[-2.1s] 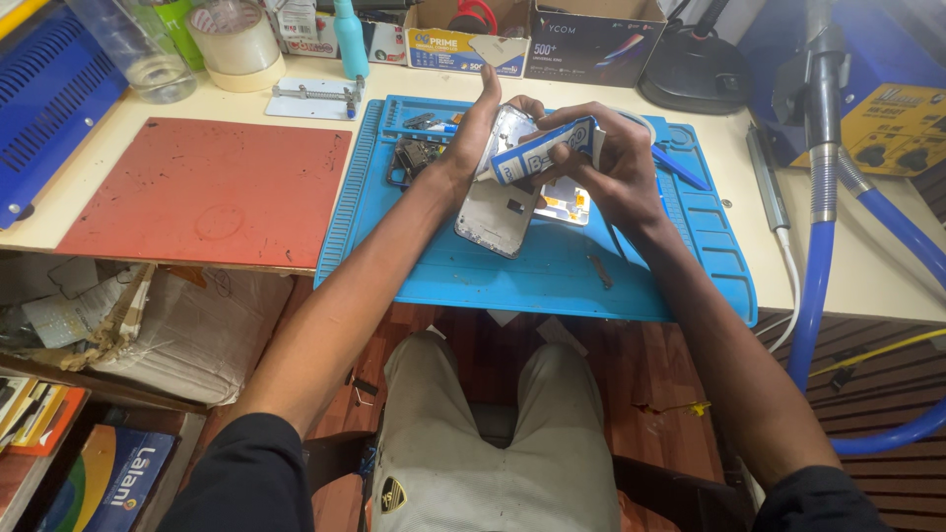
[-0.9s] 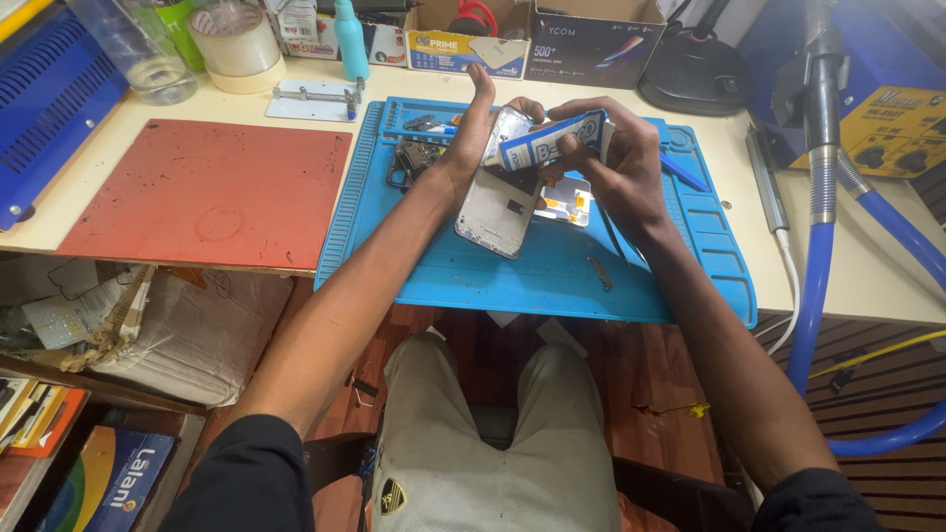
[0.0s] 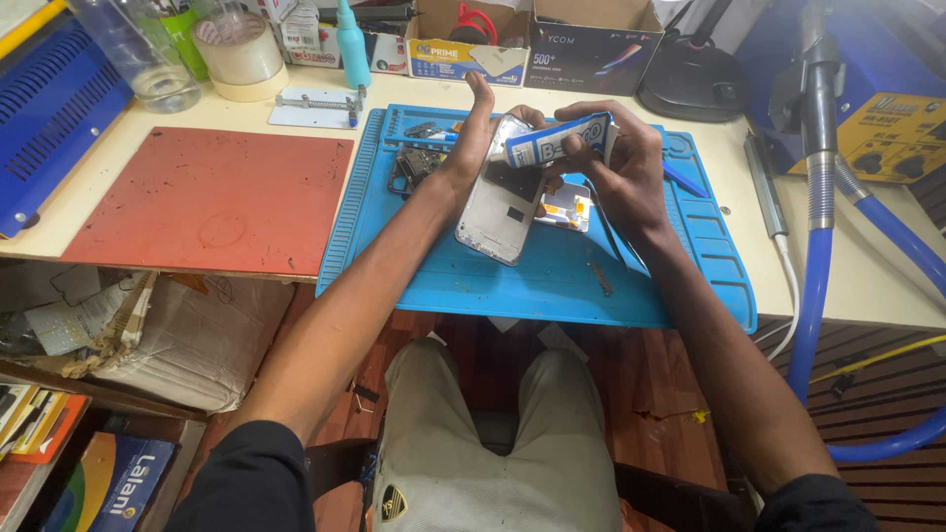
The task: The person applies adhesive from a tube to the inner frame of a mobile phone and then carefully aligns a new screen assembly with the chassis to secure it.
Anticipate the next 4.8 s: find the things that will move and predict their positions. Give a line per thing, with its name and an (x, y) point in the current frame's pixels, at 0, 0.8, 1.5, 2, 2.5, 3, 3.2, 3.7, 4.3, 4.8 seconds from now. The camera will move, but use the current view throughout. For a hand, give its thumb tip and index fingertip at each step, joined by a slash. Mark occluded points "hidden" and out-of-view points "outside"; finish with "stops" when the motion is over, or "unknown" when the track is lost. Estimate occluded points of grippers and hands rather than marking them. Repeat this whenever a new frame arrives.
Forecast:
blue and white adhesive tube: (556, 142) (563, 136) (567, 130) (568, 131) (572, 126) (577, 123) (581, 121) (584, 121) stops
left hand: (469, 73)/(543, 131) (474, 73)/(549, 127) (475, 72)/(547, 131) (475, 72)/(549, 131) (479, 71)/(559, 120) (482, 74)/(563, 117) (483, 74)/(567, 118) (485, 75)/(566, 119) (486, 73)/(565, 122) (483, 71)/(559, 126)
right hand: (564, 139)/(561, 119) (571, 132)/(568, 110) (575, 127)/(573, 104) (575, 126)/(574, 104) (582, 120)/(581, 97) (585, 119)/(585, 95) (588, 115)/(588, 93) (589, 114)/(593, 93) stops

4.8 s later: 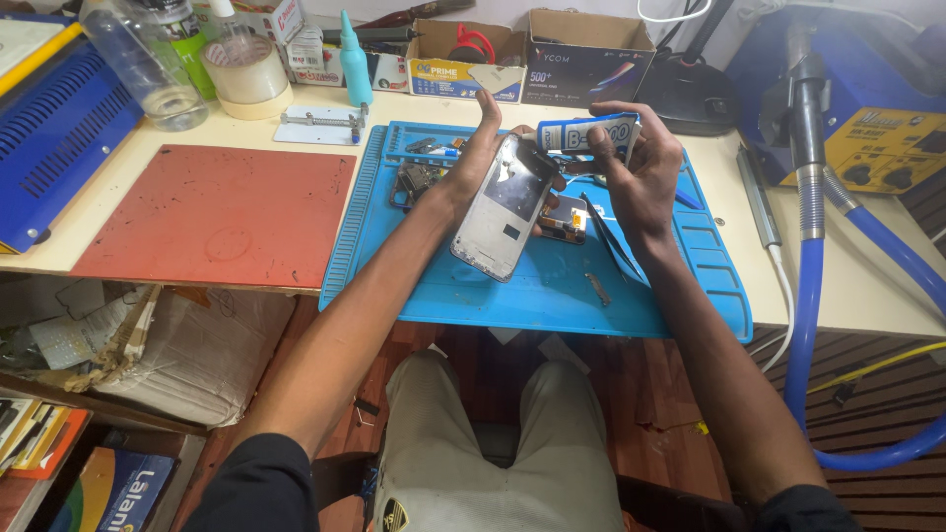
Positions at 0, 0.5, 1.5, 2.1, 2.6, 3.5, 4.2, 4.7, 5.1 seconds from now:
blue and white adhesive tube: (585, 136) (589, 136) (587, 134) (588, 134) (588, 134) (590, 134) (594, 135) (597, 136) (609, 131)
right hand: (589, 130)/(594, 109) (594, 127)/(596, 108) (592, 128)/(595, 107) (593, 127)/(597, 106) (593, 127)/(597, 108) (594, 128)/(597, 109) (598, 126)/(601, 109) (601, 124)/(605, 109) (616, 119)/(619, 105)

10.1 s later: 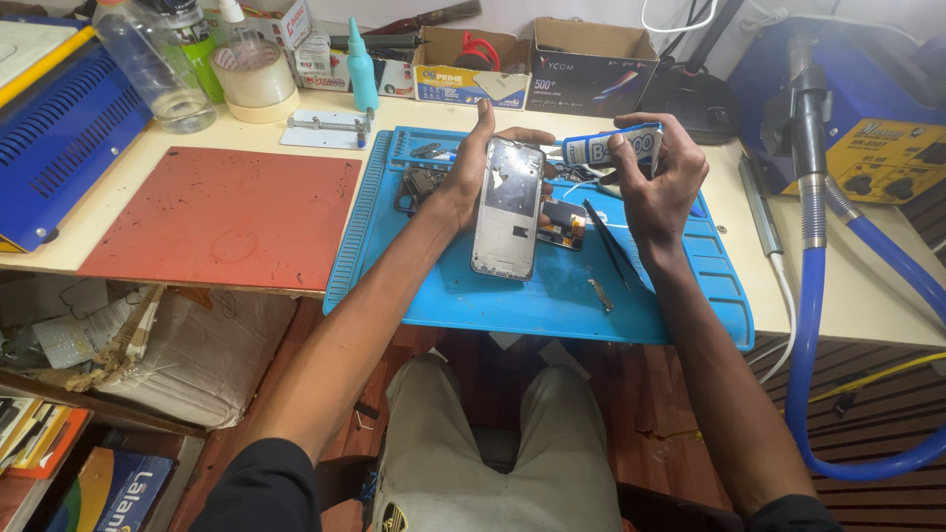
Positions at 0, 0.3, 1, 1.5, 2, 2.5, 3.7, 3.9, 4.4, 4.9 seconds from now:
silver phone chassis: (507, 208) (508, 209) (590, 156) (582, 194) (564, 206) (547, 210) (516, 191) stops
blue and white adhesive tube: (609, 148) (611, 148) (617, 127) (616, 134) (631, 125) (602, 137) (537, 192) stops
left hand: (480, 100)/(553, 143) (481, 99)/(552, 141) (514, 133)/(509, 58) (478, 93)/(571, 138) (532, 130)/(599, 184) (525, 129)/(583, 169) (516, 133)/(567, 155) stops
right hand: (613, 136)/(621, 121) (617, 134)/(624, 122) (644, 137)/(623, 132) (638, 134)/(617, 126) (645, 120)/(656, 102) (610, 133)/(623, 114) (548, 195)/(534, 177) stops

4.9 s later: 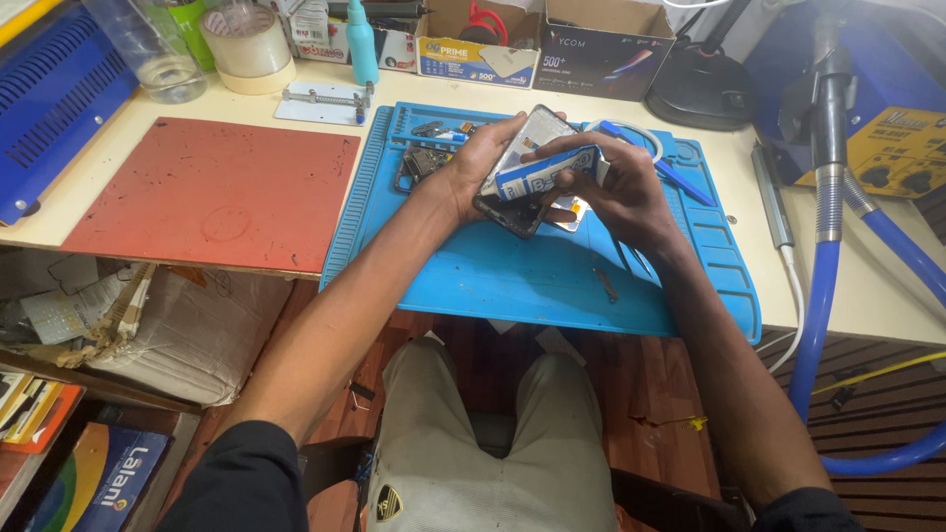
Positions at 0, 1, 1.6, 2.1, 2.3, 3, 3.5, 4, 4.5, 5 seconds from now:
blue and white adhesive tube: (545, 171) (550, 166) (556, 159) (559, 155) (560, 155) (565, 151) (565, 150) (570, 147) (575, 142) (578, 140)
right hand: (556, 177)/(545, 156) (560, 169)/(550, 148) (566, 161)/(556, 140) (568, 157)/(560, 138) (570, 156)/(561, 137) (572, 151)/(563, 131) (574, 149)/(566, 128) (577, 147)/(569, 126) (581, 142)/(574, 122) (585, 140)/(577, 120)

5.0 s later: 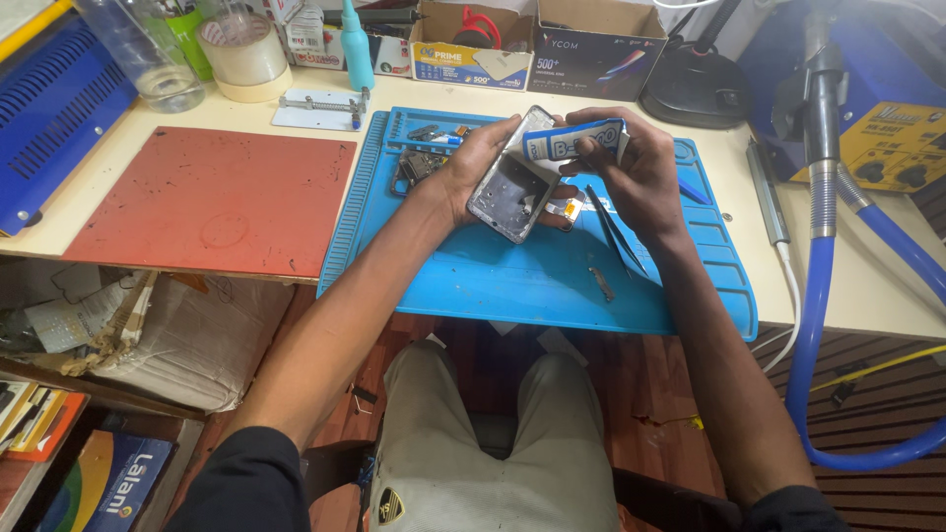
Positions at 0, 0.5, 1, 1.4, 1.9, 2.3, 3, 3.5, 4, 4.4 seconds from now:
blue and white adhesive tube: (571, 142) (572, 140) (577, 137) (578, 136) (580, 135) (583, 134) (587, 132) (592, 127) stops
left hand: (522, 112)/(571, 128) (524, 114)/(574, 133) (522, 115)/(573, 143) (525, 113)/(575, 143) (527, 113)/(576, 144) (527, 113)/(577, 145) stops
right hand: (577, 141)/(569, 122) (578, 141)/(573, 120) (581, 138)/(576, 116) (582, 135)/(578, 115) (585, 133)/(581, 113) (588, 133)/(583, 109) (590, 130)/(586, 107) (594, 128)/(591, 103) stops

